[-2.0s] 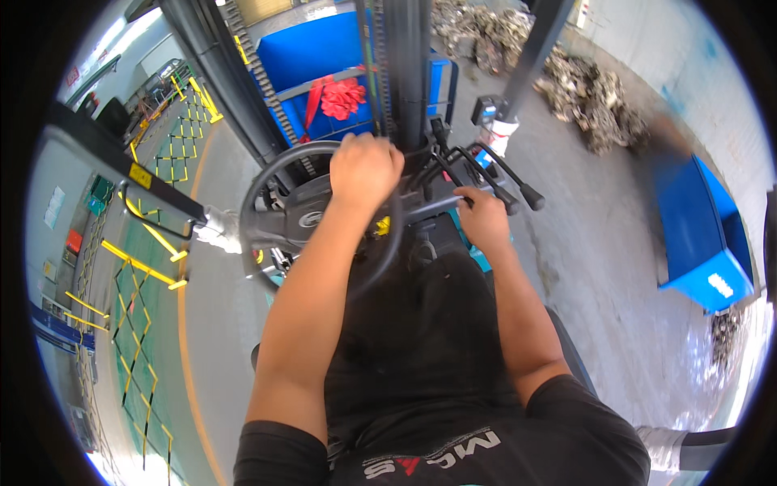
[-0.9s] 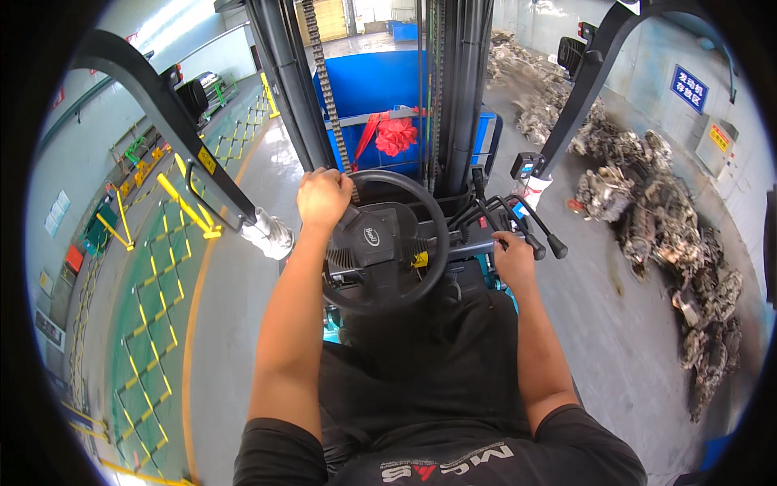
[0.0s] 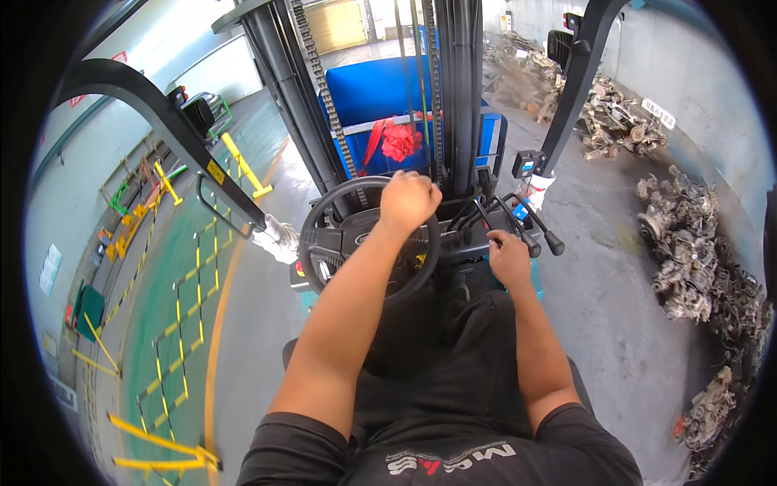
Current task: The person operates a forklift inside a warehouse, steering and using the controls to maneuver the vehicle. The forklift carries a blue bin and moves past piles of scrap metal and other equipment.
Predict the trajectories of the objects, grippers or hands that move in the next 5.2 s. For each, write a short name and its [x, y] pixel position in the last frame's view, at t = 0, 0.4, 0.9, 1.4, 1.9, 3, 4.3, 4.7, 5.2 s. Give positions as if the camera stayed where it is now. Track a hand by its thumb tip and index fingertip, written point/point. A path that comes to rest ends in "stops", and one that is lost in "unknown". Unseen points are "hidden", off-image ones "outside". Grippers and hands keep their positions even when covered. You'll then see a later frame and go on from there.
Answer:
black steering wheel: [369, 243] [369, 110] [363, 69] [355, 56] [350, 53] stops
blue metal bin: [388, 112] [378, 80] [366, 62] [364, 54] [357, 50] [363, 48] [358, 50] [357, 51] [352, 54]
black hydraulic control lever: [539, 224] [539, 224] [539, 224] [539, 224] [539, 224] [539, 224] [373, 49] stops
left hand: [437, 190]/[427, 198] [379, 89]/[376, 93] [373, 64]/[370, 66] [364, 66]/[363, 67] [356, 50]/[355, 52] [371, 51]/[369, 52] [354, 53]/[354, 52] [346, 64]/[345, 64] [344, 65]/[344, 65]
right hand: [498, 251]/[497, 246] [439, 121]/[438, 120] [403, 79]/[403, 78] [383, 67]/[383, 67] [373, 59]/[373, 59] [378, 54]/[379, 54] [372, 54]/[374, 51] stops

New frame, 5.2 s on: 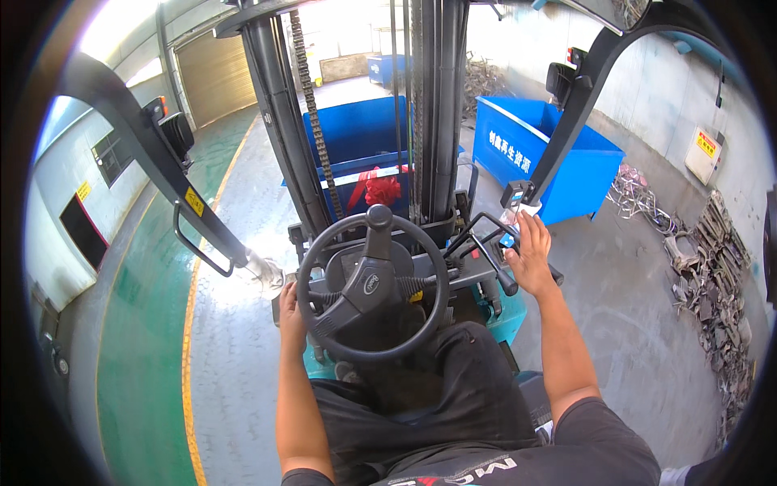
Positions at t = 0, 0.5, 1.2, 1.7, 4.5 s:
black steering wheel: [373, 287] [373, 287] [336, 312] [311, 315] hidden
black hydraulic control lever: [537, 255] [512, 259] [510, 290] [510, 290] hidden
left hand: [302, 294]/[301, 281] [286, 316]/[285, 307] [361, 235]/[353, 239] [365, 256]/[353, 258] [367, 373]/[353, 367]
right hand: [505, 251]/[521, 217] [474, 280]/[488, 252] [451, 293]/[460, 272] [434, 302]/[446, 290] [389, 355]/[395, 347]

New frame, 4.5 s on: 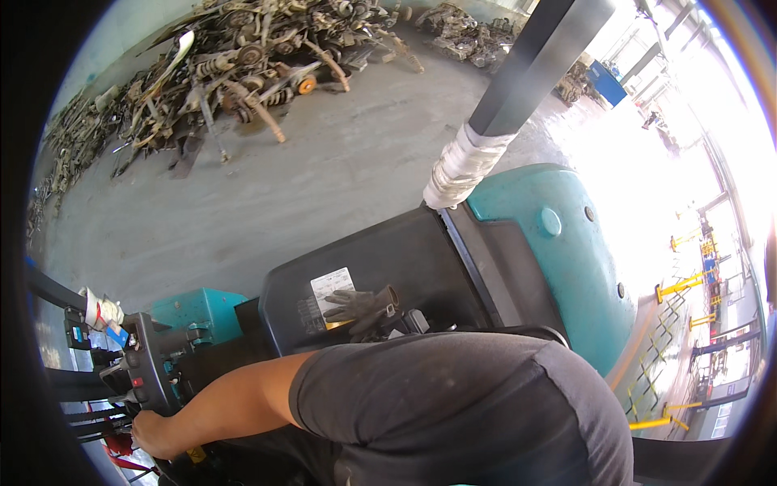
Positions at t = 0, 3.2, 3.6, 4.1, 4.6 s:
left hand: outside [203, 327]/[198, 339] [258, 316]/[247, 321] [433, 247]/[424, 257] [531, 234]/[533, 241]
right hand: [162, 446]/[154, 438] [212, 327]/[216, 319] [256, 300]/[251, 295] [385, 250]/[376, 247] [474, 214]/[467, 211]

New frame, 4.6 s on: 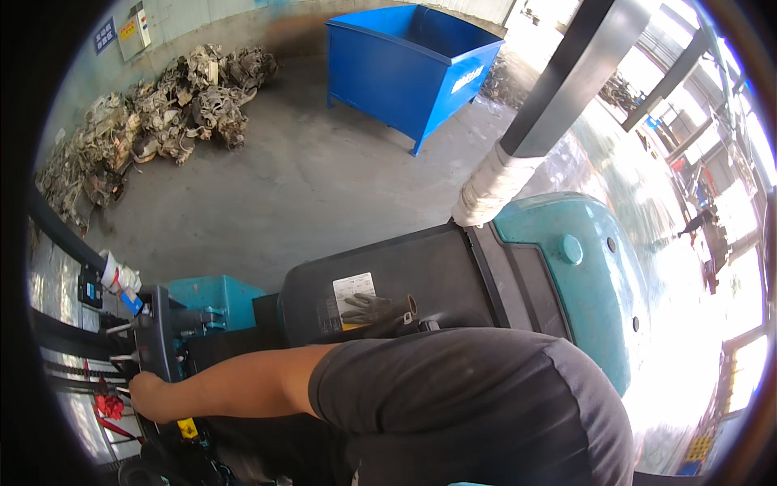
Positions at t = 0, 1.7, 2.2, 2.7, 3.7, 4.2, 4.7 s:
black steering wheel: [146, 476] hidden hidden [562, 313] [468, 207] [449, 176] [483, 122]
right hand: [161, 412]/[154, 403] [406, 310]/[395, 309] [456, 275]/[447, 276] [532, 226]/[525, 224] [423, 154]/[416, 157] [391, 110]/[384, 114] [425, 64]/[418, 67]

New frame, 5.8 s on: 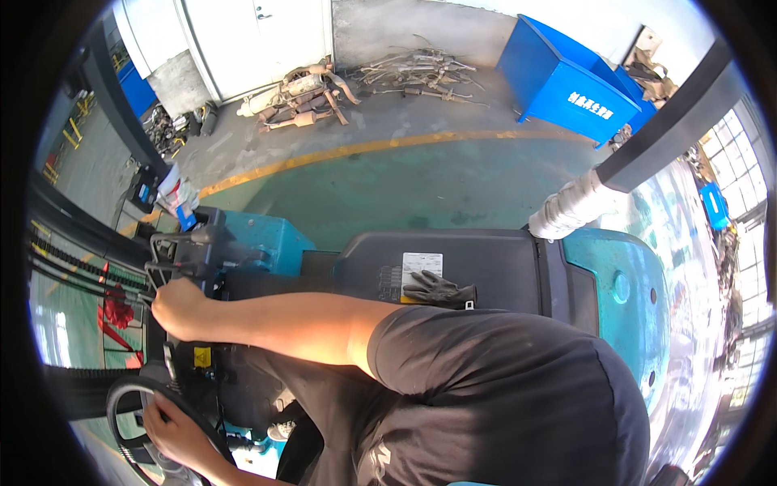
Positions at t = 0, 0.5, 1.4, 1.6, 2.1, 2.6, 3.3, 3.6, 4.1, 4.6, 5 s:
black steering wheel: [164, 437] [236, 431] [350, 401] [339, 398] [324, 396] [271, 443] [283, 462] [286, 467] [283, 467] [241, 429] [407, 157]
right hand: [174, 318]/[177, 317] [378, 348]/[372, 344] [396, 320]/[377, 313] [382, 303]/[366, 295] [339, 294]/[322, 292] [251, 291]/[238, 294] [287, 328]/[290, 326] [281, 315]/[282, 316] [274, 318]/[269, 315] [284, 242]/[275, 245] [310, 137]/[291, 132]

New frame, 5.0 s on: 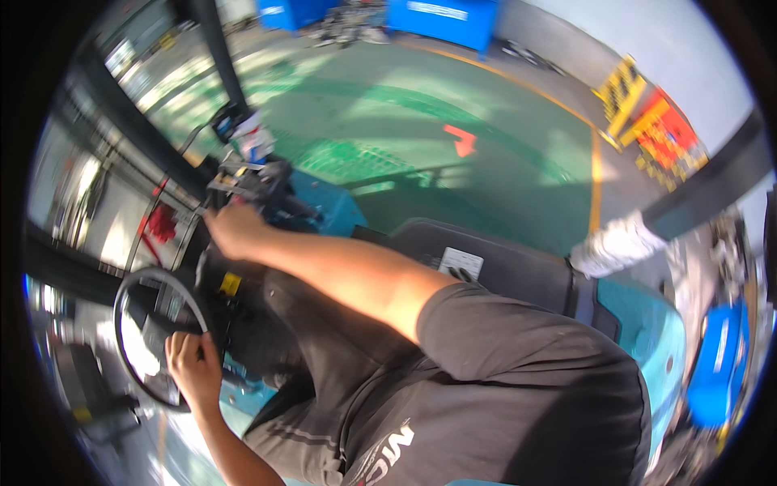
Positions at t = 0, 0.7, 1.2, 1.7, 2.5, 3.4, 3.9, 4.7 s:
black steering wheel: [164, 339] [189, 211] [174, 133] [143, 116] [115, 125] [92, 178] [108, 237] [79, 255]
left hand: [202, 334]/[199, 345] [146, 316]/[138, 335] [229, 7]/[217, 18] [152, 15]/[148, 22] [144, 28]/[143, 27] [118, 57]/[114, 60] [33, 215]/[37, 234] [34, 264]/[39, 273]
right hand: [220, 235]/[217, 218] [245, 83]/[231, 83] [210, 39]/[198, 46] [165, 36]/[155, 45] [139, 69]/[132, 77] [125, 85]/[121, 94] [131, 100]/[129, 107] [97, 157]/[97, 162]

